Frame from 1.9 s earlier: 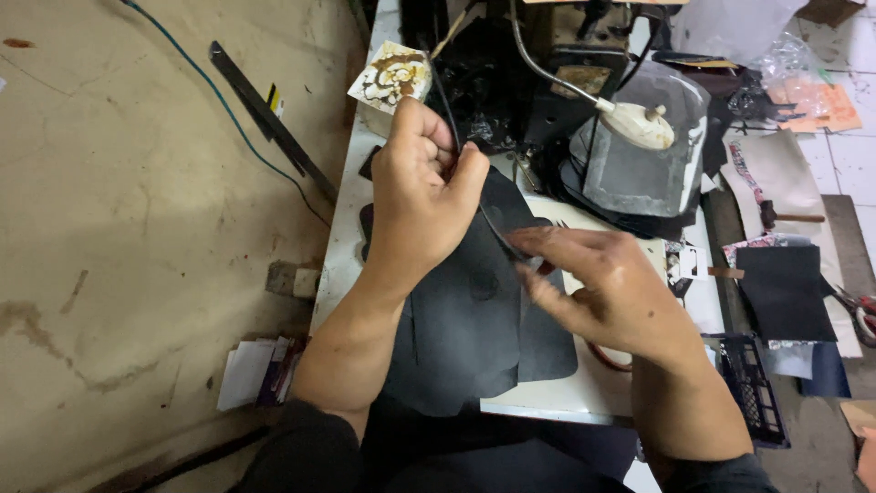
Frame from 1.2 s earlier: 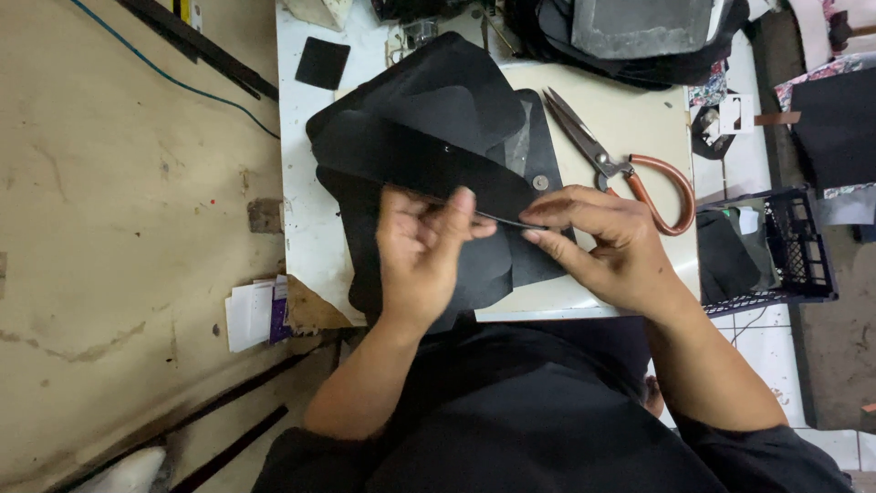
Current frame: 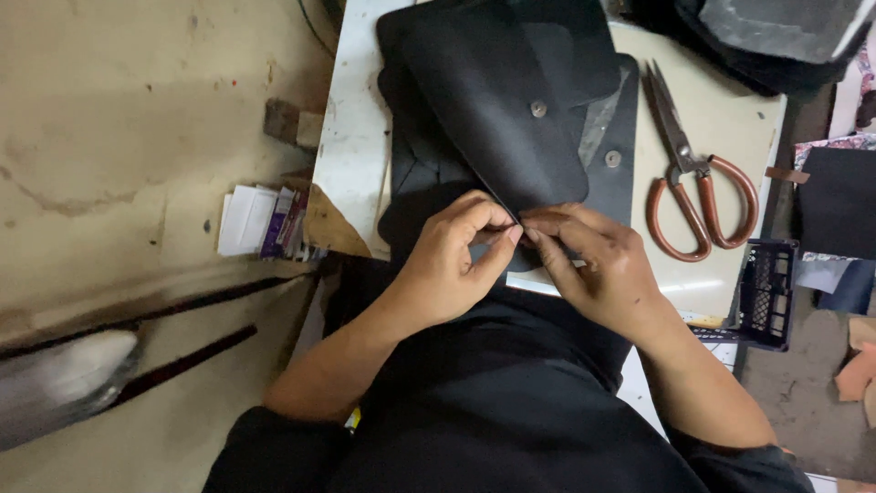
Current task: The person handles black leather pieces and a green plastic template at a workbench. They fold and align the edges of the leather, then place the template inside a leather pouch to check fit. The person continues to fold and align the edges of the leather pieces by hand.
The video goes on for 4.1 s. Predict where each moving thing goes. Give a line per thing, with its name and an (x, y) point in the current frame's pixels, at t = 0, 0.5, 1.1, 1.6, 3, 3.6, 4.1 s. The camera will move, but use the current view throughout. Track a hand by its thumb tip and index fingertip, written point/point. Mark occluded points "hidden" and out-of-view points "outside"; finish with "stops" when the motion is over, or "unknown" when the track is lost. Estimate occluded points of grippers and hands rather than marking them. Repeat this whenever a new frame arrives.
black leather flap with metal snap: (495, 112) (493, 121) (493, 123) (502, 125) (518, 113) (549, 158) (561, 152)
left hand: (513, 234)/(513, 232) (503, 231)/(509, 241) (502, 233)/(499, 243) (503, 235)/(494, 243) (472, 152)/(464, 121) (560, 165)/(548, 139) (545, 174)/(555, 138)
right hand: (529, 234)/(521, 230) (519, 232)/(513, 233) (520, 230)/(514, 236) (514, 234)/(509, 237) (600, 212)/(609, 152) (590, 198)/(613, 172) (603, 181)/(631, 150)

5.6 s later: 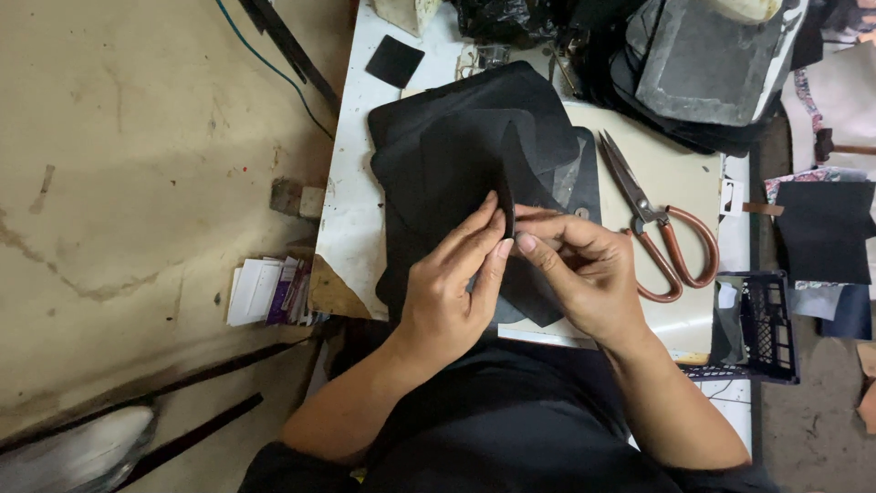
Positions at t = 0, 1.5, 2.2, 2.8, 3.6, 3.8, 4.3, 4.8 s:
black leather flap with metal snap: (523, 212) (559, 221) (556, 225) (552, 226) (526, 211) stops
left hand: (505, 247)/(509, 210) (477, 257)/(480, 241) (474, 258)/(476, 241) (471, 255)/(475, 242) (486, 254)/(490, 245) stops
right hand: (518, 242)/(514, 231) (499, 256)/(496, 240) (510, 255)/(500, 236) (500, 256)/(489, 241) (494, 255)/(491, 245) (502, 246)/(495, 243) (498, 247)/(491, 242) (498, 243)/(491, 232)

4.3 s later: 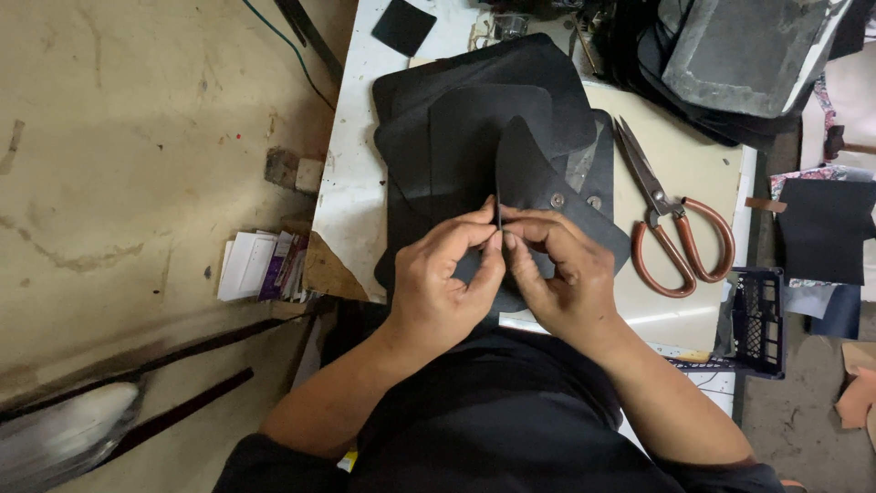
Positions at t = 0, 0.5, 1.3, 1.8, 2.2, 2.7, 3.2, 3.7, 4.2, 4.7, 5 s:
black leather flap with metal snap: (542, 199) (545, 197) (544, 193) (536, 188) (540, 186) (544, 208) (574, 206) (530, 197) stops
left hand: (497, 240)/(499, 231) (499, 240)/(505, 228) (499, 229)/(504, 222) (486, 224)/(487, 218) (484, 226)/(489, 218) (495, 230)/(477, 232) (505, 266)/(485, 280) (542, 257)/(525, 275) (533, 264)/(522, 279) (531, 286)/(500, 305) (532, 264)/(497, 289)
right hand: (512, 236)/(505, 230) (513, 231)/(505, 220) (517, 222)/(511, 218) (500, 221)/(492, 217) (503, 220)/(499, 217) (491, 238)/(486, 228) (529, 282)/(536, 271) (560, 252)/(551, 241) (549, 263)/(528, 253) (553, 300)/(562, 273) (561, 267)/(561, 248)

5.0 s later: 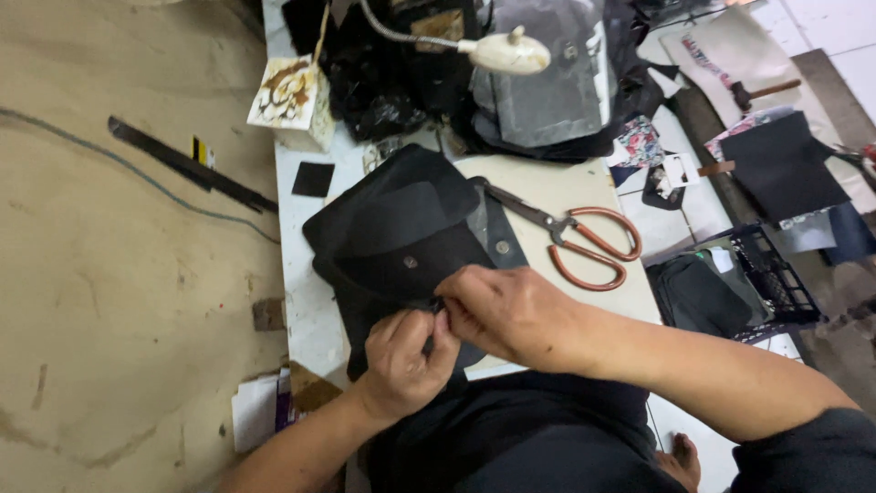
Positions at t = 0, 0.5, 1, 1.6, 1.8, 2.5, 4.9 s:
black leather flap with metal snap: (413, 271) (406, 268) (414, 265) (445, 263) (451, 262) (454, 251) (465, 252)
left hand: (442, 318)/(426, 349) (446, 314)/(442, 338) (442, 300)/(447, 320) (424, 326)/(433, 352) (424, 327)/(427, 345) (442, 311)/(445, 346) unknown
right hand: (446, 313)/(445, 298) (444, 310)/(427, 294) (447, 298)/(436, 298) (485, 309)/(475, 327) (475, 304)/(470, 315) (478, 306)/(457, 299) (460, 338)/(440, 317)

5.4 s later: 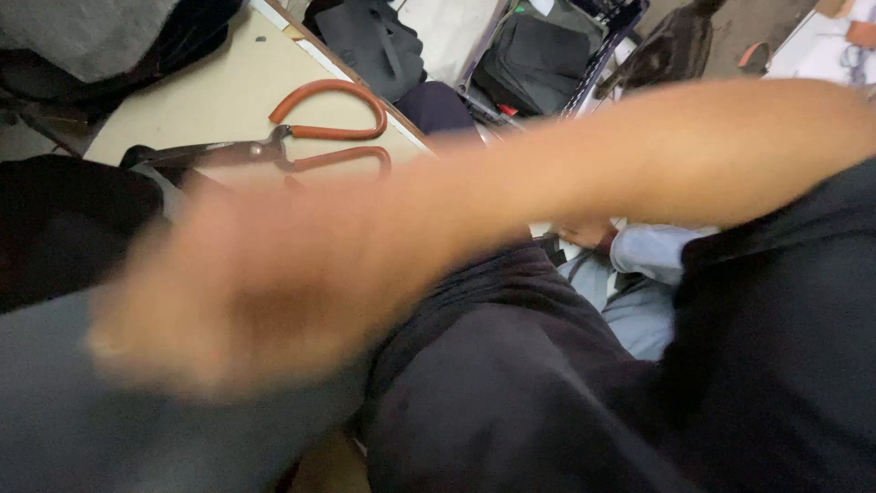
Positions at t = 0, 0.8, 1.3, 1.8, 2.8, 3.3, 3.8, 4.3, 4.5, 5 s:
black leather flap with metal snap: (151, 418) (124, 400) (111, 391) (187, 410) outside (192, 462) (132, 455) outside outside outside
right hand: outside/(244, 449) outside/(285, 414) (181, 429)/(266, 375) (153, 472)/(248, 428) outside/(213, 441) (179, 465)/(237, 397) (177, 492)/(213, 403) outside/(197, 465) outside/(219, 485) outside

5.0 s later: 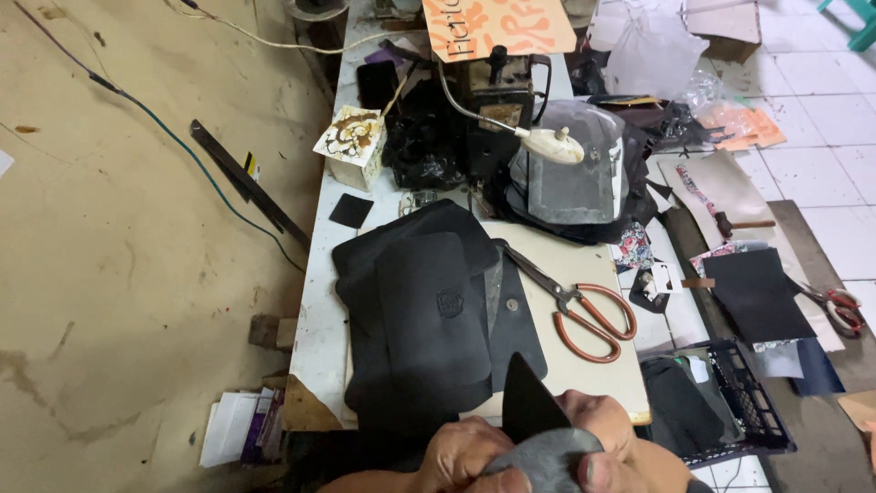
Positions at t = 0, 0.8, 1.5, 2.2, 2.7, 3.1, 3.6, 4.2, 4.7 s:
black leather flap with metal snap: (537, 431) (506, 354) (508, 339) (466, 299) (495, 315) (464, 315) (485, 321) (462, 312) (470, 297)
left hand: (523, 471)/(495, 486) (507, 349)/(473, 404) (547, 407)/(508, 413) (498, 356)/(458, 369) (477, 378)/(439, 395) (442, 314)/(425, 328) (445, 317)/(444, 323) (453, 311)/(431, 298) (432, 292)/(441, 273)
right hand: (592, 467)/outside (518, 353)/(528, 371) (538, 359)/(498, 314) (496, 343)/(513, 346) (549, 304)/(510, 308) (500, 324)/(496, 328) (526, 297)/(519, 300) (496, 311)/(501, 323) (483, 316)/(487, 323)

